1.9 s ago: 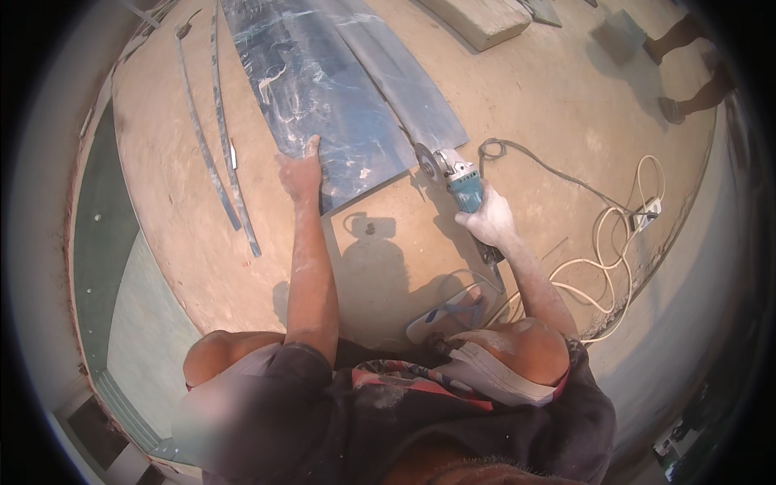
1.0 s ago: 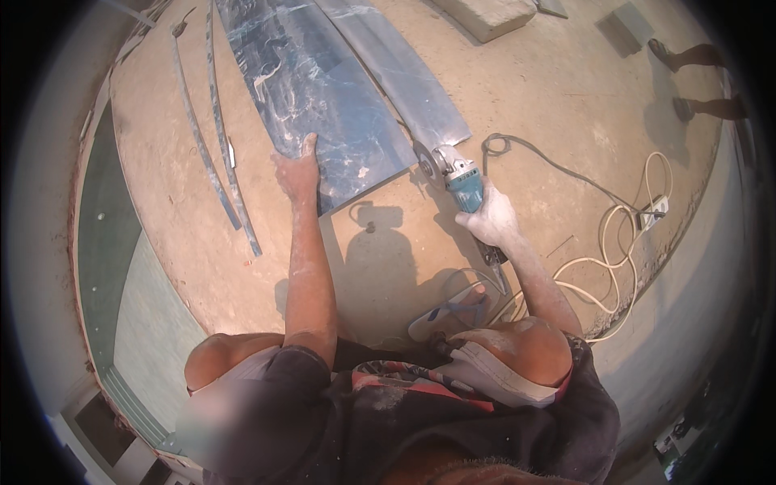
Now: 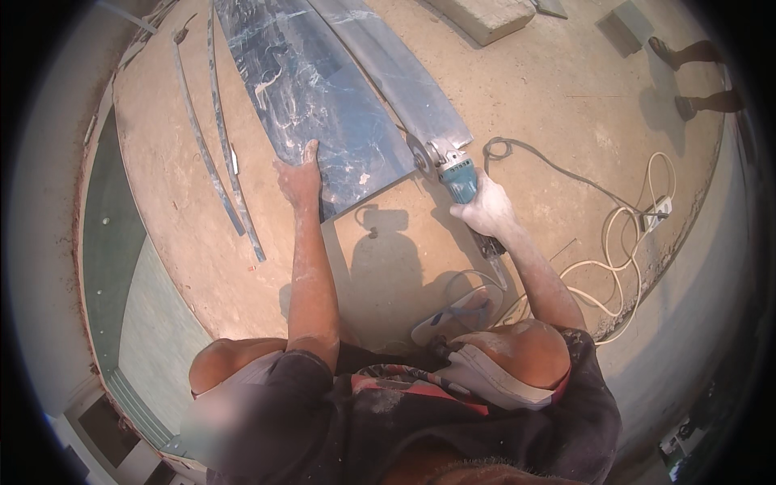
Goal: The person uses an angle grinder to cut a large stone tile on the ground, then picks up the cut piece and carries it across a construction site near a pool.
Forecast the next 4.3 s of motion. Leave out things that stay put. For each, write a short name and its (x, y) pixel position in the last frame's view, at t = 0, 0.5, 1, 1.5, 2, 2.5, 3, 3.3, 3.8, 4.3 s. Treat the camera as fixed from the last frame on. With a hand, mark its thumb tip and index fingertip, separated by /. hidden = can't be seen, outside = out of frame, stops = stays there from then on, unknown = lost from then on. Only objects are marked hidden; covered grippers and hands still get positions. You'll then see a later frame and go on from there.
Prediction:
teal angle grinder: (458, 181) (452, 173) (472, 159) (479, 125) (475, 114) (470, 95) (471, 96) (472, 97) (475, 97) (481, 94)
left hand: (316, 142)/(273, 162) (316, 142)/(272, 163) (331, 151)/(288, 153) (489, 209)/(473, 185) (497, 186)/(472, 171) (459, 178)/(441, 161) (428, 197)/(414, 182) (363, 194)/(350, 173) (275, 155)/(258, 143) (247, 73)/(250, 87)
right hand: (459, 209)/(475, 175) (453, 202)/(470, 170) (461, 180)/(478, 151) (472, 133)/(471, 126) (471, 116)/(467, 118) (467, 92)/(463, 100) (467, 95)/(463, 101) (470, 111)/(481, 107) (482, 113)/(504, 106) (433, 150)/(450, 133)

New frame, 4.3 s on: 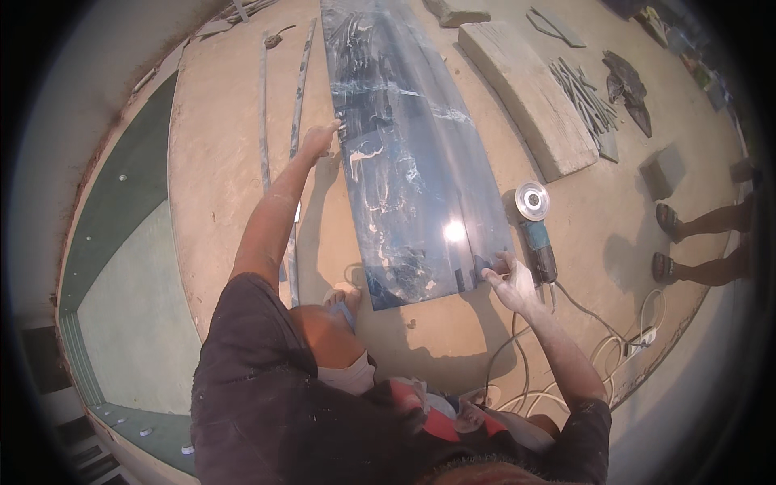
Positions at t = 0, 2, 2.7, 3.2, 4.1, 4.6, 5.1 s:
small white marker: (297, 212) hidden (124, 165) (242, 54) (270, 49) (181, 55) (188, 8)
tape measure with strap: (273, 41) (273, 41) (273, 41) (273, 41) (279, 55) (159, 60) (191, 135)
left hand: (338, 122)/(332, 135) (260, 270)/(264, 278) (129, 164)/(125, 172) (247, 65)/(244, 63) (280, 58)/(280, 56) (140, 47)/(171, 66) (194, 22)/(187, 27)
right hand: (487, 271)/(502, 257) (536, 334)/(557, 318) (482, 239)/(507, 256) (442, 147)/(464, 163) (319, 114)/(358, 124) (129, 60)/(175, 70) (177, 320)/(198, 314)

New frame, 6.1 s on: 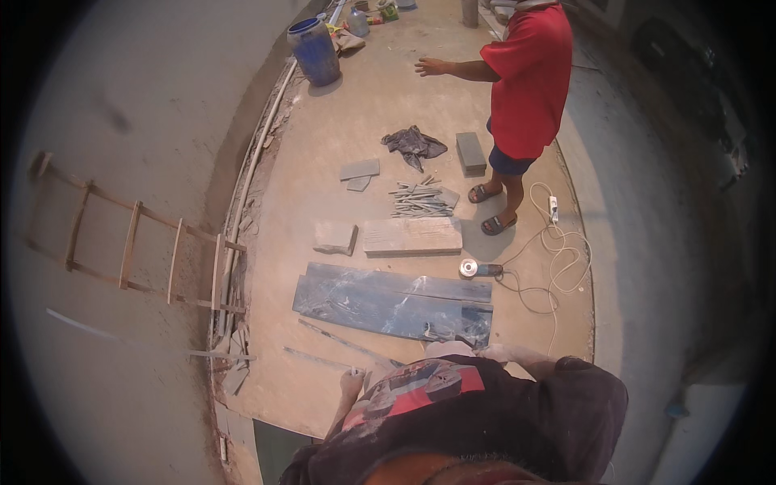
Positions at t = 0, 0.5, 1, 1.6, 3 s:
wide blue marbled tile: (392, 310) (392, 310) (392, 310) (392, 310) (395, 329)
small white marker: (354, 371) (346, 358) (345, 317) (347, 316) hidden
tape measure with strap: hidden hidden hidden (464, 370) (416, 290)
left hand: (364, 371)/(360, 374) (357, 355)/(355, 359) (354, 322)/(351, 323) (355, 319)/(352, 324) (364, 342)/(366, 339)
right hand: (476, 363)/(474, 363) (471, 355)/(472, 359) (464, 339)/(459, 346) (458, 379)/(460, 380) (415, 305)/(426, 303)

